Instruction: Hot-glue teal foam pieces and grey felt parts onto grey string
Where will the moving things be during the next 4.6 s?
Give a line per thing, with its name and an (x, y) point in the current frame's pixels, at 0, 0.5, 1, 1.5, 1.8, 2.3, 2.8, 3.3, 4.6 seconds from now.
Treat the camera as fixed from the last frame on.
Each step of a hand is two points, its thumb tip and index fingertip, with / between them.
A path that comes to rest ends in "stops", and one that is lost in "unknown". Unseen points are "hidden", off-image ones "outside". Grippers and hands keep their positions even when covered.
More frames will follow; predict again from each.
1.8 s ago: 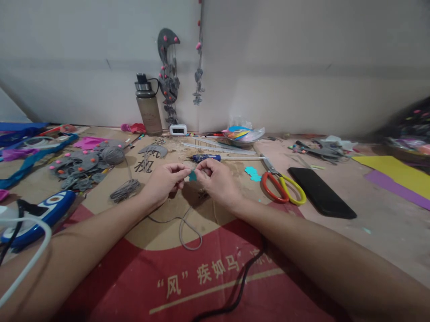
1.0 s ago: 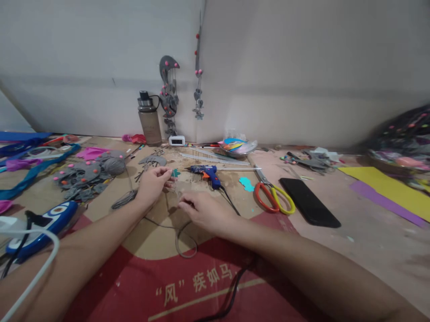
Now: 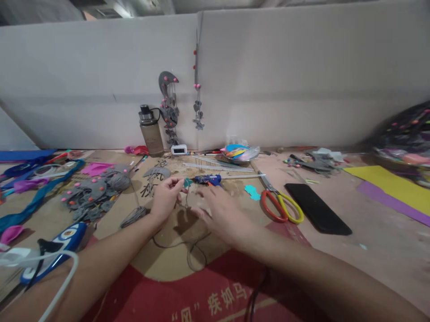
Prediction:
small teal foam star: (187, 183) (196, 190) (194, 188) (191, 186) (188, 184) (191, 188) (188, 187) (183, 184) (180, 184)
blue hot glue gun: (211, 180) (211, 180) (211, 180) (211, 180) (211, 182) (213, 176) (214, 169) (210, 172) (201, 185)
left hand: (185, 178)/(185, 180) (191, 188)/(191, 190) (191, 186)/(190, 189) (188, 183)/(187, 186) (185, 182)/(183, 184) (187, 186)/(188, 186) (186, 184)/(186, 186) (181, 183)/(179, 186) (178, 183)/(177, 183)
right hand: (194, 208)/(196, 197) (193, 198)/(197, 188) (198, 204)/(193, 203) (195, 207)/(195, 206) (214, 185)/(220, 182) (218, 188)/(217, 185) (212, 188)/(211, 175) (207, 189)/(206, 179) (205, 197)/(202, 189)

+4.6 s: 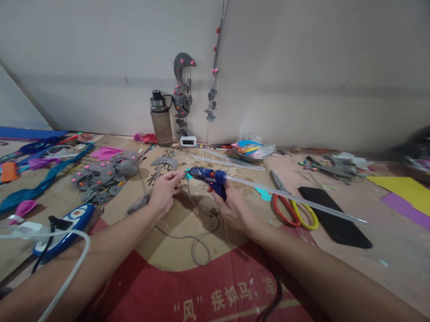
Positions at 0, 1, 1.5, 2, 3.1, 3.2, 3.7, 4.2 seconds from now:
small teal foam star: (188, 175) (188, 176) (188, 175) (187, 173) (197, 181) (197, 180) (197, 183) (198, 185)
blue hot glue gun: (211, 178) (212, 178) (212, 178) (220, 170) (216, 175) stops
left hand: (186, 173)/(184, 174) (185, 172)/(184, 174) (185, 172)/(184, 174) (184, 172)/(183, 173) (193, 180)/(194, 180) (193, 179)/(193, 180) (195, 180)/(194, 181) (198, 182)/(196, 183)
right hand: (213, 190)/(211, 182) (212, 190)/(210, 183) (213, 189)/(212, 182) (220, 184)/(217, 179) unknown

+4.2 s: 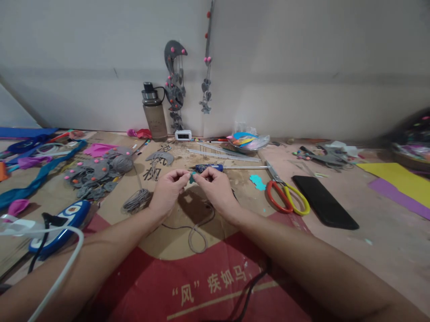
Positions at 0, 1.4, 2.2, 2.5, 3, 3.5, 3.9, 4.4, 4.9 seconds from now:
small teal foam star: (192, 177) (190, 177) (179, 167) (180, 168) (182, 171) (177, 168) (179, 168) stops
grey string: (193, 227) (191, 229) (165, 221) stops
blue hot glue gun: (212, 168) (212, 168) (212, 168) (212, 170) (218, 154) (209, 161) (208, 164) (206, 166) (205, 167)
left hand: (192, 174)/(191, 176) (191, 172)/(188, 175) (177, 164)/(174, 165) (180, 166)/(176, 167) (182, 168)/(179, 169) (176, 166)/(173, 167) (177, 166)/(174, 168) stops
right hand: (195, 174)/(202, 182) (197, 180)/(196, 177) (182, 282)/(180, 259) (215, 172)/(219, 171) (218, 172)/(220, 168) (209, 182)/(207, 170) (207, 182)/(205, 174) stops

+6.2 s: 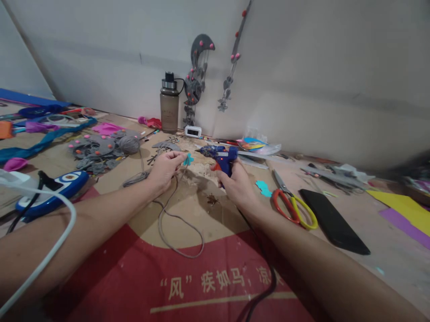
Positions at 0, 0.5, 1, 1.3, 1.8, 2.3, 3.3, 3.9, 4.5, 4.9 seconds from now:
small teal foam star: (189, 159) (194, 161) (201, 167) (203, 172) (204, 174) (204, 177) (204, 180) (204, 183) (193, 168) (177, 152)
grey string: (163, 210) (164, 210) (185, 219) (191, 216) (192, 216) (193, 215) (192, 215) (193, 215) (192, 215) (182, 209)
blue hot glue gun: (221, 157) (217, 166) (228, 168) stops
left hand: (189, 155)/(185, 159) (195, 157)/(191, 160) (202, 163)/(200, 165) (204, 169)/(202, 171) (204, 173)/(203, 174) (204, 176)/(204, 177) (206, 176)/(208, 175) (202, 180)/(203, 181) (193, 164)/(193, 165) (177, 147)/(174, 148)
right hand: (219, 170)/(219, 162) (219, 164)/(225, 165) (207, 169)/(209, 167) (210, 168)/(208, 169) (209, 169)/(207, 170) (208, 173)/(207, 175) (211, 175)/(209, 178) (207, 178)/(205, 180) (208, 176)/(205, 176) (211, 170)/(206, 177)

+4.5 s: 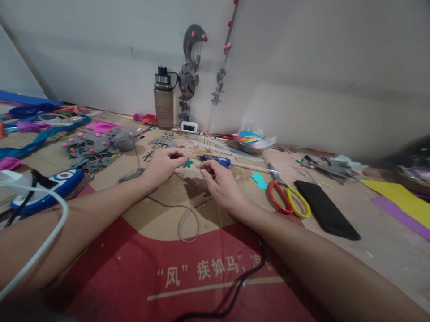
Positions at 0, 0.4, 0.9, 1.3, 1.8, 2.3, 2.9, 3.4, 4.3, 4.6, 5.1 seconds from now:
small teal foam star: (187, 163) (171, 148) (161, 140) (155, 128) (177, 144) (179, 151) (182, 155) (184, 157) stops
grey string: (188, 208) (178, 203) (157, 211) (160, 221) (160, 219) (161, 219) stops
blue hot glue gun: (218, 161) (218, 161) (218, 161) (218, 161) (218, 163) (225, 147) (213, 156) (209, 159) stops
left hand: (188, 159)/(187, 160) (171, 143)/(168, 144) (159, 137)/(155, 139) (153, 126)/(149, 126) (176, 140)/(174, 141) (179, 146)/(176, 148) (181, 151)/(179, 154) (183, 153)/(181, 156) stops
right hand: (203, 170)/(199, 170) (204, 164)/(200, 171) (204, 216)/(189, 224) outside (220, 170)/(226, 172) (221, 164)/(221, 157) (208, 167)/(203, 169) (205, 170)/(205, 169) (205, 171)/(204, 163) stops

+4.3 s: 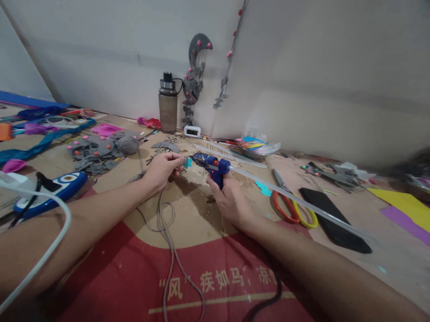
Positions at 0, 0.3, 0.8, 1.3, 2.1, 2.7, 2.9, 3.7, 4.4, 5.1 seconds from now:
small teal foam star: (188, 162) (189, 163) (189, 163) (189, 163) (189, 162) (189, 165) (191, 161) (195, 165) (196, 166) (198, 167)
blue hot glue gun: (214, 165) (213, 166) (213, 167) (212, 166) (225, 165) (234, 174) stops
left hand: (187, 158)/(184, 161) (189, 160)/(185, 162) (189, 159)/(185, 162) (189, 159)/(185, 161) (189, 159)/(186, 161) (188, 163)/(189, 163) (188, 160)/(189, 161) (195, 161)/(196, 161) (197, 163)/(196, 164) (197, 165)/(196, 166)
right hand: (209, 176)/(208, 168) (209, 177)/(207, 166) (209, 178)/(208, 166) (209, 178)/(208, 166) (223, 168)/(232, 174) (186, 166)/(197, 163) (194, 164)/(198, 164) (200, 165)/(200, 167) (200, 163)/(202, 168) (201, 163)/(201, 161)

